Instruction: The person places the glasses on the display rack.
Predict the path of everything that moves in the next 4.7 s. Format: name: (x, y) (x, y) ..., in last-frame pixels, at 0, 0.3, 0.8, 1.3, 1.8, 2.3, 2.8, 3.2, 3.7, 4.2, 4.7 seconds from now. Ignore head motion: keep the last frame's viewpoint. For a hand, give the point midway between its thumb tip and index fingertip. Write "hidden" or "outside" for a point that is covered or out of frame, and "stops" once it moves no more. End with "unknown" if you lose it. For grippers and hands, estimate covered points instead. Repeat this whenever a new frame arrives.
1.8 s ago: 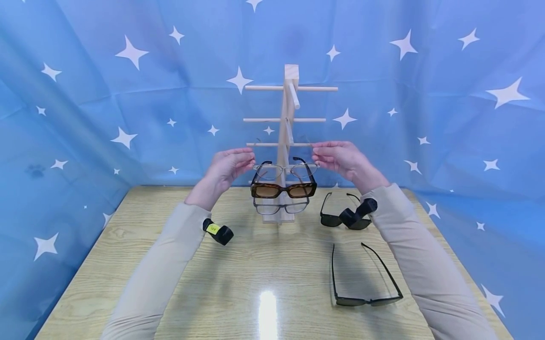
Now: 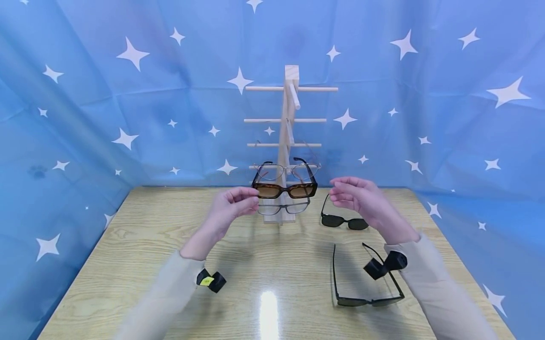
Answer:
large black sunglasses: (369, 301) (369, 301) (369, 301) (369, 301) (369, 301) (369, 301) (373, 302) (375, 304) (375, 303) (376, 291) (372, 278)
left hand: (265, 198) (277, 215) (296, 239) (319, 264) (334, 275) (341, 278) (343, 281) (346, 287) (349, 285) (349, 270) (343, 256)
right hand: (338, 185) (348, 200) (367, 222) (386, 241) (398, 258) (401, 269) (400, 277) (401, 281) (402, 278) (408, 266) (405, 250)

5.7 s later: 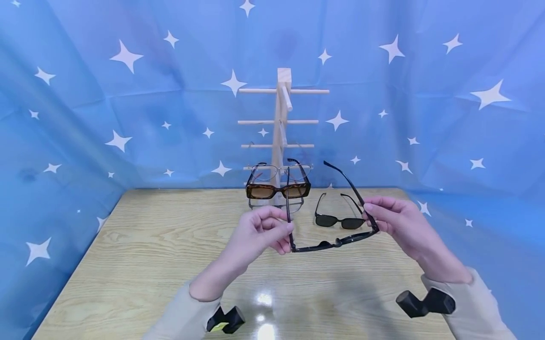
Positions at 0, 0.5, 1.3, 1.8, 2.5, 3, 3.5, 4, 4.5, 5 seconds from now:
large black sunglasses: (334, 245) (314, 218) (288, 161) (286, 144) (285, 139) stops
left hand: (299, 225) (277, 202) (254, 140) (253, 125) (252, 120) (253, 122) (250, 125) (246, 141) (262, 166) (290, 193)
right hand: (370, 206) (351, 179) (324, 132) (321, 119) (318, 116) (318, 120) (320, 120) (330, 136) (338, 159) (345, 180)

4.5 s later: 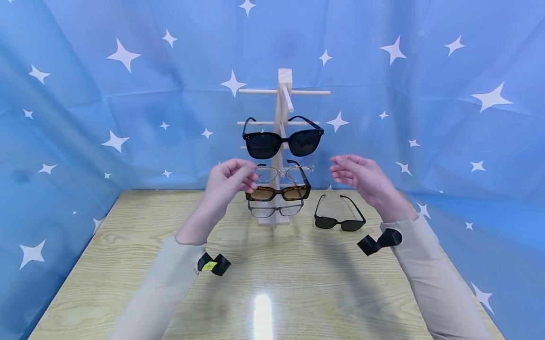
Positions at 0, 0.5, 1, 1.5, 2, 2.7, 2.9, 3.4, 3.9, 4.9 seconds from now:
black sunglasses with dark green lenses: (339, 223) (339, 223) (339, 223) (339, 223) (339, 223) (339, 223) (339, 223) (340, 226) (345, 230) (363, 245)
left hand: (262, 168) (291, 196) (318, 221) (332, 233) (324, 223) (322, 217) (323, 217) (323, 216) (327, 220) (339, 225)
right hand: (339, 161) (346, 182) (356, 195) (364, 202) (371, 206) (375, 205) (373, 208) (371, 216) (376, 220) (396, 231)

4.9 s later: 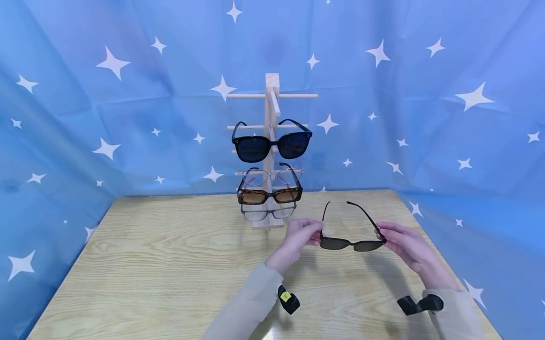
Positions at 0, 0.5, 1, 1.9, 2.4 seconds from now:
black sunglasses with dark green lenses: (352, 244) (359, 243) (360, 239) (334, 192) (304, 147)
left hand: (331, 226) (335, 221) (331, 217) (292, 165) (258, 126)
right hand: (387, 230) (398, 224) (401, 215) (384, 157) (352, 114)

